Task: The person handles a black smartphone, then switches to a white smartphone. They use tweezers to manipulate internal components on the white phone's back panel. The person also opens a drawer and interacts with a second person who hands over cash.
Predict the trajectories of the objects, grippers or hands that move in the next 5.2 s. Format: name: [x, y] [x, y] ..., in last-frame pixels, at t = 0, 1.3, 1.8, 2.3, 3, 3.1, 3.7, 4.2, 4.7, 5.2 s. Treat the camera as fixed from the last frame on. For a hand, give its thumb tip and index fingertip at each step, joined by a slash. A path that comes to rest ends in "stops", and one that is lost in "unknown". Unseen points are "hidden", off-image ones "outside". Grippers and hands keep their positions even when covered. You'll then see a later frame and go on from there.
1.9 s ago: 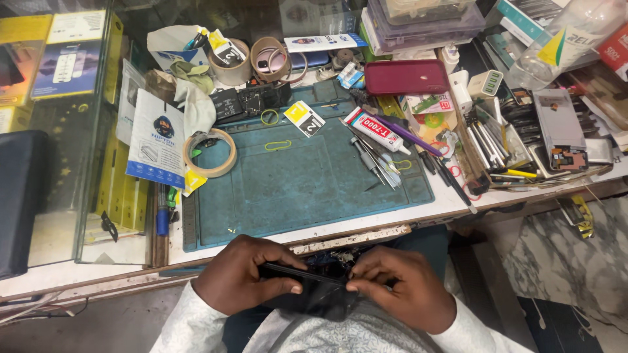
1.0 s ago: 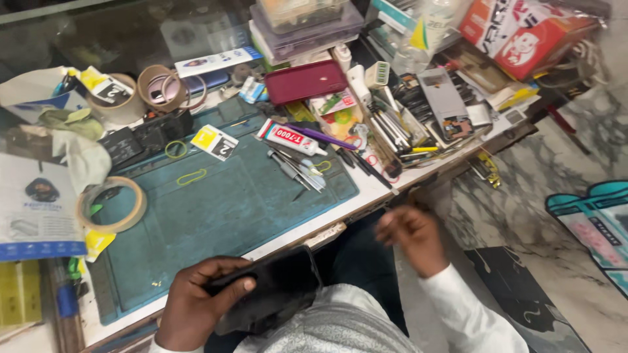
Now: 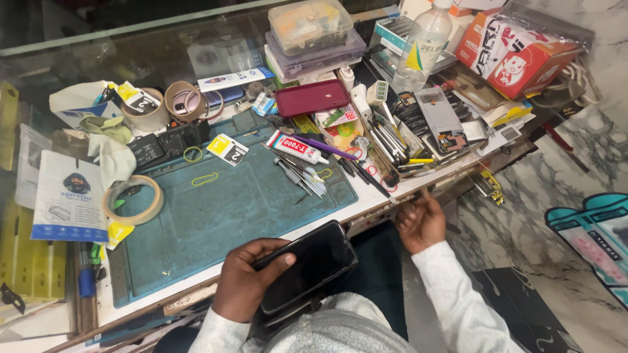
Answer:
black smartphone: [302, 268] [425, 229] [451, 206] [450, 207] [450, 199] [450, 199] hidden hidden hidden hidden
white smartphone panel: [442, 121] [442, 121] [442, 121] [442, 121] [442, 121] [442, 121] [442, 121] [446, 119] [463, 118] [257, 210]
wooden parts drawer: [422, 194] [428, 234] [428, 234] [428, 234] [428, 234] [430, 231] [413, 206] stops
left hand: [292, 259]/[291, 249] [417, 249]/[415, 241] [347, 250]/[355, 242] [287, 239]/[294, 229] [239, 242]/[239, 233] [236, 243]/[235, 236] [252, 245]/[247, 238] [254, 248]/[250, 244] [250, 251]/[248, 246] [236, 255]/[235, 248]
right hand: [429, 191]/[417, 203] [427, 256]/[434, 219] [443, 215]/[455, 186] [445, 219]/[456, 187] [438, 228]/[441, 214] [439, 233]/[439, 219] [429, 203]/[458, 170] [433, 132]/[450, 123] [452, 133]/[464, 118] [272, 236]/[270, 215]

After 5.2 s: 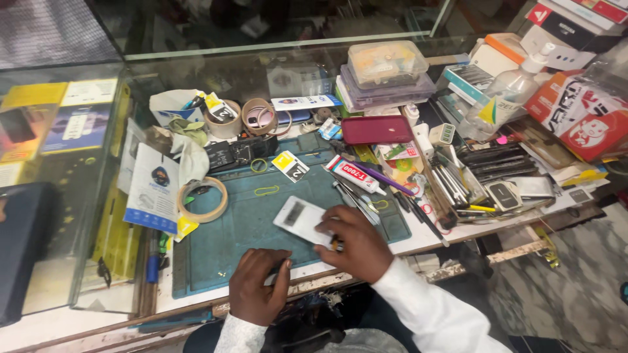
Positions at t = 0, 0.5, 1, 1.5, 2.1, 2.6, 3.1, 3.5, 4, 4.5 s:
white smartphone panel: [310, 224] [295, 225] stops
wooden cash drawer: [304, 286] [304, 286] [304, 286] [304, 286] [304, 286] [304, 286] [304, 286] [311, 282] [303, 286] [311, 301]
folded banknotes: hidden hidden hidden hidden hidden hidden [133, 146] [208, 173] [343, 265] [330, 292]
left hand: [287, 263]/[287, 256] [304, 272]/[288, 242] [315, 279]/[292, 238] [322, 282]/[293, 234] [323, 283]/[299, 231] [329, 282]/[299, 231] [325, 290]/[297, 249] [318, 312]/[313, 315] [316, 298]/[318, 320] [317, 329]/[311, 351]
right hand: [321, 251]/[322, 231] [305, 258]/[303, 221] [359, 238]/[356, 231] [358, 244]/[355, 238] [371, 212]/[371, 203] [329, 206]/[339, 214] [166, 149]/[170, 164] [233, 173]/[226, 165] [362, 256]/[354, 243] [351, 278]/[342, 268]

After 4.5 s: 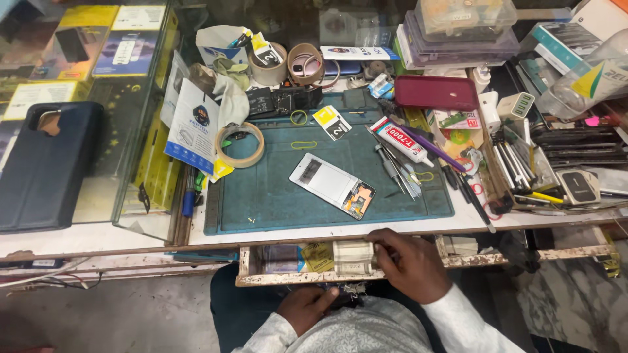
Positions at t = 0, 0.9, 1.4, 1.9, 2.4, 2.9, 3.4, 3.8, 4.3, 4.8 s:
wooden cash drawer: [334, 263] [332, 260] [333, 259] [320, 244] [337, 236] [337, 236] hidden hidden hidden hidden
metal tweezers: hidden hidden hidden [407, 163] [409, 170] [459, 155] [411, 199] [402, 203] [380, 207] [393, 195]
left hand: [336, 290]/[326, 309] [328, 284]/[324, 301] [328, 282]/[325, 292] [331, 246]/[325, 266] [336, 233]/[332, 209] [360, 245]/[350, 191] stops
right hand: [379, 249]/[371, 237] [363, 286]/[370, 256] [374, 282]/[376, 261] [414, 210]/[414, 203] [423, 188]/[417, 175] [453, 190]/[447, 175] [384, 200]/[391, 190] [381, 198]/[382, 186] [367, 196]/[364, 183] [372, 188]/[373, 181]

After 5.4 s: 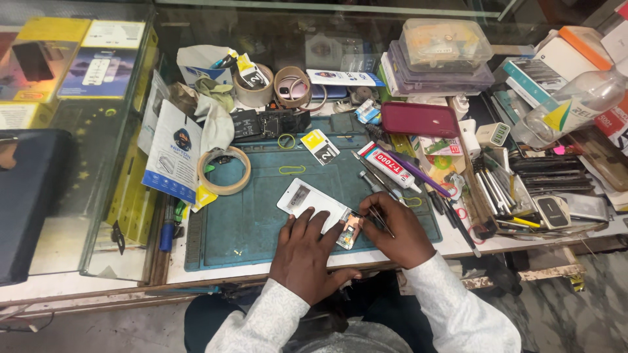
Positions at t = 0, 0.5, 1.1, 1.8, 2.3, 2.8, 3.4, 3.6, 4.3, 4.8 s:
white smartphone panel: [320, 213] [324, 211] [325, 228] stops
metal tweezers: [382, 221] [392, 212] [387, 270] [358, 217] [351, 216] [347, 217] stops
left hand: [357, 278]/[339, 221] [353, 269]/[340, 221] [343, 275]/[338, 243] [356, 272]/[338, 244] stops
right hand: [363, 224]/[366, 209] [366, 214]/[371, 204] [366, 251]/[368, 237] [339, 213]/[341, 205] [334, 212]/[338, 204] [333, 213]/[334, 205] stops

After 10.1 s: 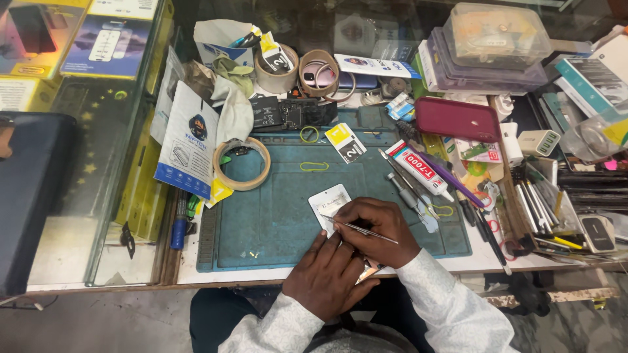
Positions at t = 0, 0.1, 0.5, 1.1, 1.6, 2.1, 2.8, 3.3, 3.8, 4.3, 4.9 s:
metal tweezers: [360, 229] [358, 229] [355, 230] [361, 231] [357, 230] [356, 229] [363, 229] [359, 229] [359, 228] [372, 225] [403, 242]
left hand: [375, 284]/[360, 258] [375, 284]/[360, 257] [374, 282]/[358, 258] [375, 282]/[358, 259] [375, 283]/[358, 255] [376, 282]/[358, 256] [375, 283]/[356, 259] [375, 283]/[357, 257] [375, 282]/[356, 256] [355, 269]/[343, 236] [347, 235]/[338, 233]
right hand: [339, 228]/[341, 221] [339, 228]/[340, 221] [337, 227]/[339, 222] [338, 227]/[340, 221] [334, 225]/[335, 220] [334, 225]/[336, 220] [338, 229]/[341, 225] [336, 227]/[339, 223] [337, 227]/[338, 223] [340, 219]/[344, 214] [376, 244]/[377, 238]

